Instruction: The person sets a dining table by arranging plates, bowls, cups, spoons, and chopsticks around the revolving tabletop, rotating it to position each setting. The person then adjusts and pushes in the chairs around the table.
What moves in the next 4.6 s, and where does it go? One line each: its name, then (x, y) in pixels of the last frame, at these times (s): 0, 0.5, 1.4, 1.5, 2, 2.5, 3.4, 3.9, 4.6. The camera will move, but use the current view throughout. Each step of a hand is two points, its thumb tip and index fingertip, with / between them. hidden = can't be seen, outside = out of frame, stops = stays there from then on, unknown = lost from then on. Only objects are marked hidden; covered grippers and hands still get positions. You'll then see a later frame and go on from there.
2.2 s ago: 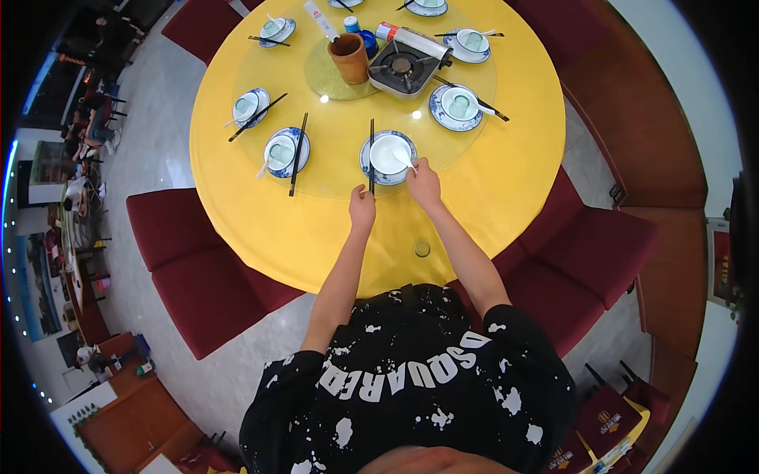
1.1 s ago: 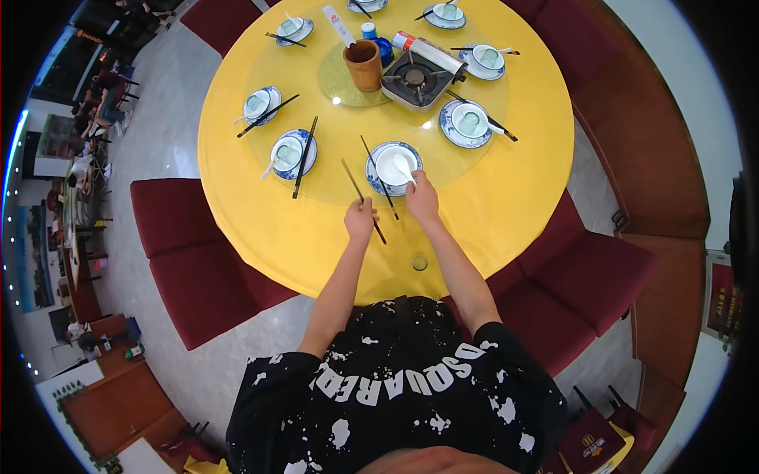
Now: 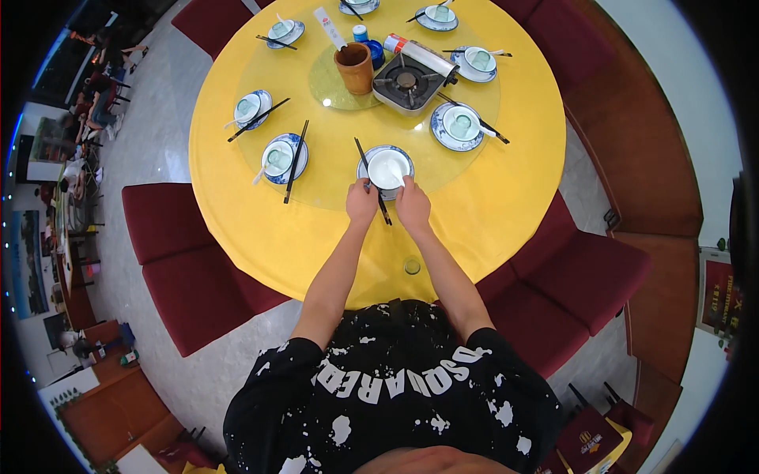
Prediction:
small clear glass cup: (412, 265) (412, 265) (386, 168) stops
left hand: (374, 186)/(366, 180) (394, 228)/(381, 203) (360, 258)/(356, 243) (354, 261)/(349, 246) (343, 266)/(339, 254) (362, 233)/(358, 220) (375, 223)/(364, 203) (342, 321)/(330, 301) (358, 369)/(361, 365)
right hand: (402, 188)/(407, 179) (401, 202)/(420, 183) (379, 171)/(398, 161) (375, 167)/(394, 155) (377, 180)/(383, 159) (411, 173)/(416, 170) (411, 214)/(424, 199) (413, 273)/(423, 249) (404, 341)/(416, 323)

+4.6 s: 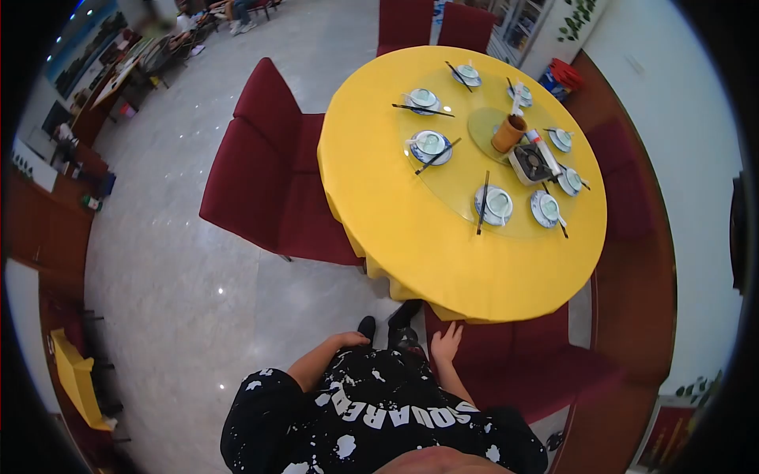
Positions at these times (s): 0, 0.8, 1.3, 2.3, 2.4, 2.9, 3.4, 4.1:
left hand: (370, 344)/(368, 345) (404, 412)/(396, 404) (464, 454)/(460, 450) (589, 404)/(582, 403) (593, 401)/(587, 400) (616, 350)/(612, 349) (633, 300)/(629, 303) (640, 236)/(636, 238)
right hand: (439, 333)/(455, 323) (425, 445)/(420, 446) outside (588, 414)/(584, 416) (597, 407)/(594, 408) (630, 358)/(628, 360) (639, 307)/(637, 311) (634, 204)/(634, 206)

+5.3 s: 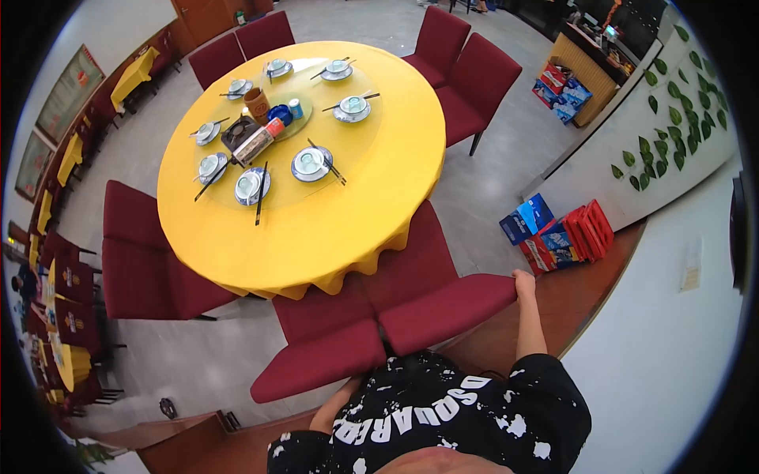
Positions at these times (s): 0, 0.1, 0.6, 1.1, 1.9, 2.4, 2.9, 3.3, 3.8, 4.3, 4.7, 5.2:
burgundy upholstered chair: (427, 288) (426, 291) (432, 287) (436, 278) (435, 284) (436, 283) (435, 289) (444, 286) (440, 283) (434, 287) (442, 288) (450, 291)
left hand: (362, 384)/(364, 381) (363, 382)/(365, 380) (409, 349)/(406, 346) (451, 321)/(445, 318) (480, 300)/(470, 298) (500, 285)/(488, 282) (490, 296)/(478, 291) (491, 311)/(480, 301) (461, 327)/(460, 321) (463, 304)/(447, 322) (461, 315)/(446, 324) (473, 323)/(459, 335)
right hand: (514, 270)/(512, 274) (513, 274)/(513, 276) (497, 274)/(490, 274) (490, 272)/(482, 270) (484, 275)/(476, 273) (486, 274)/(477, 272) (485, 286)/(471, 277) (499, 313)/(475, 290) (504, 309)/(480, 287) (514, 300)/(479, 284) (517, 298)/(482, 289) (526, 306)/(489, 299)

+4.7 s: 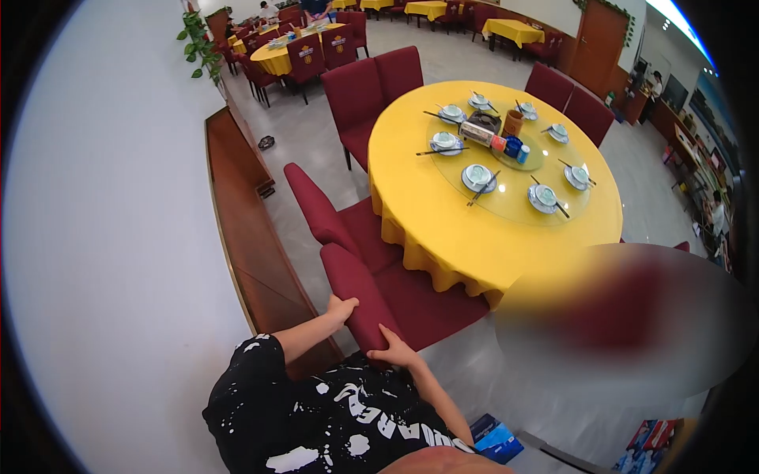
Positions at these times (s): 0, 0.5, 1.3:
left hand: (356, 302)/(349, 293) (347, 311)/(337, 304) (359, 305)/(349, 298)
right hand: (369, 355)/(383, 326) (361, 369)/(373, 335) (379, 362)/(385, 324)

